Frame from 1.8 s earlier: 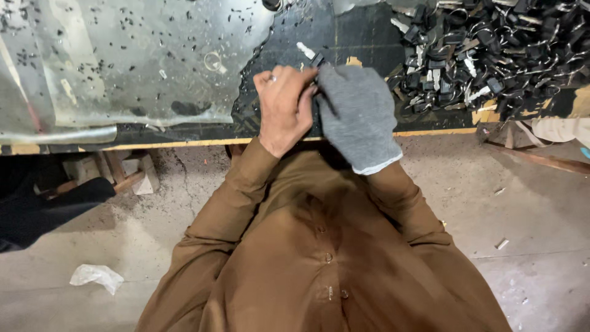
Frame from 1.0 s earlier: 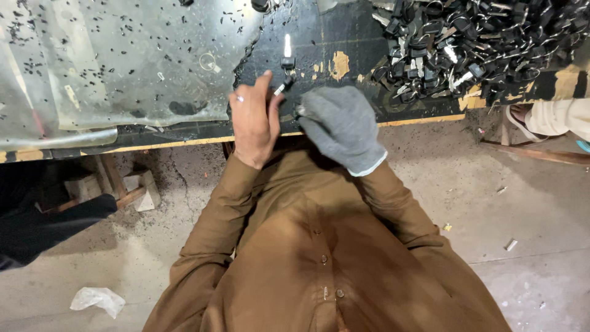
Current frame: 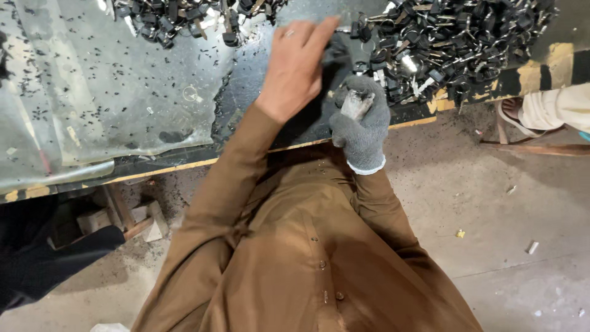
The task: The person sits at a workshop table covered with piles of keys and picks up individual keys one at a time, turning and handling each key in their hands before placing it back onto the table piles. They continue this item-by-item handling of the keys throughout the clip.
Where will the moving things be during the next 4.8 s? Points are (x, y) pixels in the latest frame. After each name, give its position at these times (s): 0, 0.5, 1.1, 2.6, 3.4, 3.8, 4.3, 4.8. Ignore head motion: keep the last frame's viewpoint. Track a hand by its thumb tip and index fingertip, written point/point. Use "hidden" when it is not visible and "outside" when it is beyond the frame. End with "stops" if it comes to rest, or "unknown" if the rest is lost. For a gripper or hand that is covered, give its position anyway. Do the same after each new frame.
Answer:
small tape-wrapped hand tool: (355, 104) hidden hidden hidden hidden (352, 119) (349, 116) hidden
black-headed keys on a ring: (339, 46) (293, 88) (286, 88) (277, 81) (262, 100) (290, 64) hidden hidden
black-headed keys on a ring: (360, 30) (360, 30) (360, 30) (360, 30) (360, 30) (360, 30) (314, 58) (293, 87)
left hand: (315, 61)/(332, 25) (284, 104)/(289, 86) (277, 116)/(284, 108) (278, 109)/(262, 77) (272, 127)/(259, 103) (245, 83)/(249, 63) (305, 47)/(316, 21) (289, 101)/(293, 86)
right hand: (335, 116)/(350, 82) (313, 103)/(323, 83) (295, 115)/(291, 101) (284, 104)/(279, 88) (274, 119)/(270, 102) (363, 105)/(356, 79) (324, 129)/(344, 92) (312, 111)/(325, 80)

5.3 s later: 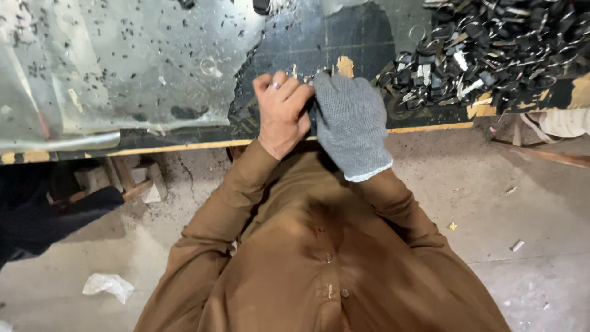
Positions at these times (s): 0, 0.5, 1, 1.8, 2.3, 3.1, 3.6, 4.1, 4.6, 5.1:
small tape-wrapped hand tool: hidden hidden (341, 129) (333, 107) (333, 101) (333, 92) (328, 90) (357, 95) (383, 100) (408, 104)
black-headed keys on a ring: (315, 77) (315, 67) (315, 129) (317, 71) (315, 66) (315, 69) (312, 61) (315, 59) (317, 62) hidden
left hand: (303, 99)/(311, 89) (306, 90)/(313, 76) (317, 134)/(318, 108) (307, 88)/(307, 78) (299, 95)/(308, 87) (306, 87)/(310, 78) (298, 78)/(297, 50) (301, 86)/(278, 48) (302, 96)/(285, 54) (368, 59)/(371, 21)
right hand: (321, 103)/(321, 84) (316, 93)/(316, 78) (327, 129)/(345, 82) (331, 111)/(333, 88) (320, 98)/(318, 79) (322, 97)/(330, 74) (325, 98)/(327, 77) (319, 92)/(317, 68) (316, 94)/(315, 78) (387, 115)/(423, 72)

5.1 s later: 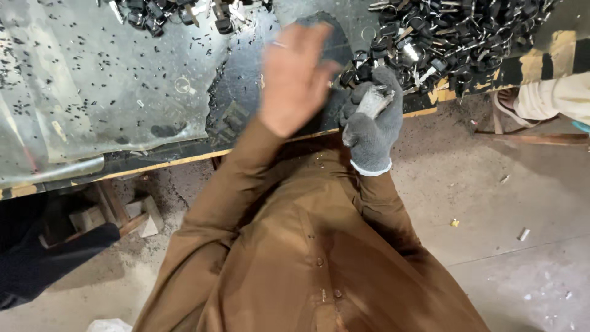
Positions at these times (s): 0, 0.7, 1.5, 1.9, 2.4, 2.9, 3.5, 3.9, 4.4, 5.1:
small tape-wrapped hand tool: (373, 101) (329, 108) (302, 101) (313, 104) (327, 108) (341, 112) (330, 89) (301, 110) (296, 114) (289, 120)
black-headed keys on a ring: (347, 79) (281, 110) (288, 83) (289, 76) (287, 81) (277, 104) (294, 96) (281, 83) (279, 84) (266, 91)
left hand: (328, 65)/(324, 31) (297, 125)/(302, 107) (281, 102)/(278, 86) (279, 108)/(285, 84) (275, 114)/(280, 92) (262, 119)/(271, 93) (279, 112)/(284, 99) (273, 106)/(273, 96) (264, 108)/(270, 90) (257, 110)/(248, 96)
right hand: (356, 114)/(381, 71) (304, 108)/(312, 86) (296, 103)/(296, 89) (292, 103)/(292, 91) (285, 100)/(290, 94) (323, 127)/(334, 84) (300, 91)/(324, 55) (295, 115)/(295, 94) (286, 113)/(284, 99) (288, 125)/(286, 108)

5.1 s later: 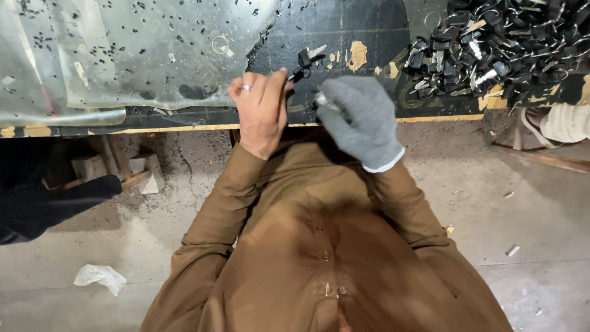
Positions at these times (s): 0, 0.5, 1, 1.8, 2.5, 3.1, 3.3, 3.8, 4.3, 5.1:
small tape-wrapped hand tool: (326, 102) (369, 97) (401, 110) (395, 109) (349, 136) (350, 96) (346, 93) (338, 86) (357, 111) (342, 99)
black-headed keys on a ring: (303, 66) (322, 131) hidden hidden hidden hidden hidden hidden hidden hidden
black-headed keys on a ring: hidden hidden (408, 60) (365, 39) (311, 104) (329, 64) (330, 61) (333, 59) (332, 61) (328, 63)
left hand: (289, 85)/(284, 69) (304, 140)/(319, 119) (382, 60)/(422, 45) (351, 46)/(352, 33) (293, 125)/(302, 108) (313, 87)/(318, 78) (311, 88)/(320, 78) (318, 86)/(320, 76) (301, 112)/(314, 96) (323, 82)/(323, 72)
right hand: (323, 108)/(326, 89) (391, 76)/(372, 58) (387, 123)/(401, 86) (367, 119)/(396, 87) (331, 135)/(339, 113) (343, 101)/(350, 78) (330, 94)/(330, 74) (331, 88)/(334, 72) (334, 118)/(346, 82) (342, 100)/(348, 73)

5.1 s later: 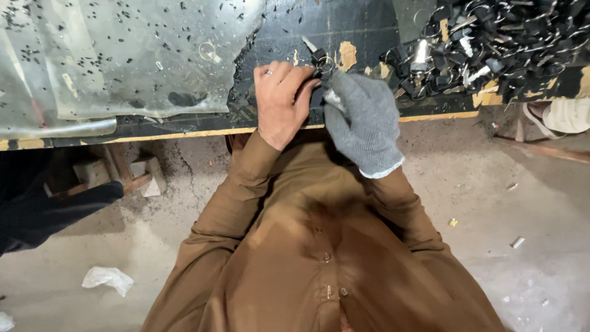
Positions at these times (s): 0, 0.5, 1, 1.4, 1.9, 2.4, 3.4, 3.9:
small tape-wrapped hand tool: (334, 100) (331, 87) (330, 89) (330, 90) hidden hidden (403, 98) (366, 81)
black-headed keys on a ring: (319, 64) (316, 67) (317, 56) (317, 51) (319, 49) (302, 62) hidden hidden
left hand: (315, 83)/(313, 73) (307, 86)/(312, 74) (312, 82)/(314, 74) (301, 74)/(287, 32) (306, 93)/(297, 58) (289, 89)/(282, 64) (340, 53)/(374, 10) (326, 89)/(327, 74)
right hand: (334, 100)/(338, 73) (328, 91)/(327, 69) (319, 82)/(324, 72) (327, 99)/(332, 68) (316, 81)/(317, 58) (307, 105)/(306, 82) (381, 108)/(403, 64) (346, 76)/(364, 46)

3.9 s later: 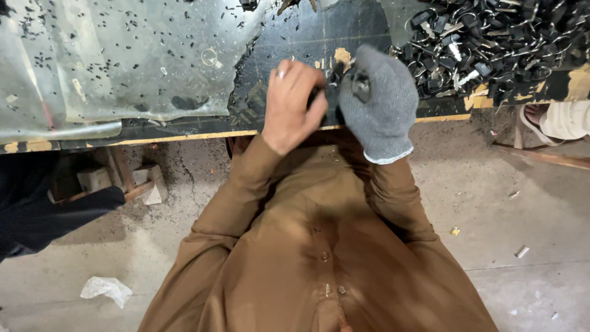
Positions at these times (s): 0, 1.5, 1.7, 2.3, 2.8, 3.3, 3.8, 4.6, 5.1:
small tape-wrapped hand tool: (360, 88) (342, 109) (351, 112) (333, 99) hidden hidden hidden (310, 106) (335, 120)
black-headed keys on a ring: (334, 74) hidden (309, 116) (324, 67) (315, 71) (317, 66) (316, 64) (293, 70) (302, 109)
left hand: (323, 95)/(323, 80) (283, 111)/(305, 87) (324, 127)/(316, 106) (316, 84)/(314, 71) (301, 95)/(307, 83) (304, 94)/(309, 84) (303, 91)/(294, 59) (283, 94)/(278, 73) (298, 131)/(300, 102)
right hand: (342, 83)/(358, 54) (326, 118)/(347, 71) (325, 117)/(353, 70) (334, 107)/(340, 75) (320, 94)/(317, 75) (315, 93)/(317, 79) (319, 99)/(318, 76) (312, 113)/(311, 92) (336, 111)/(330, 87)

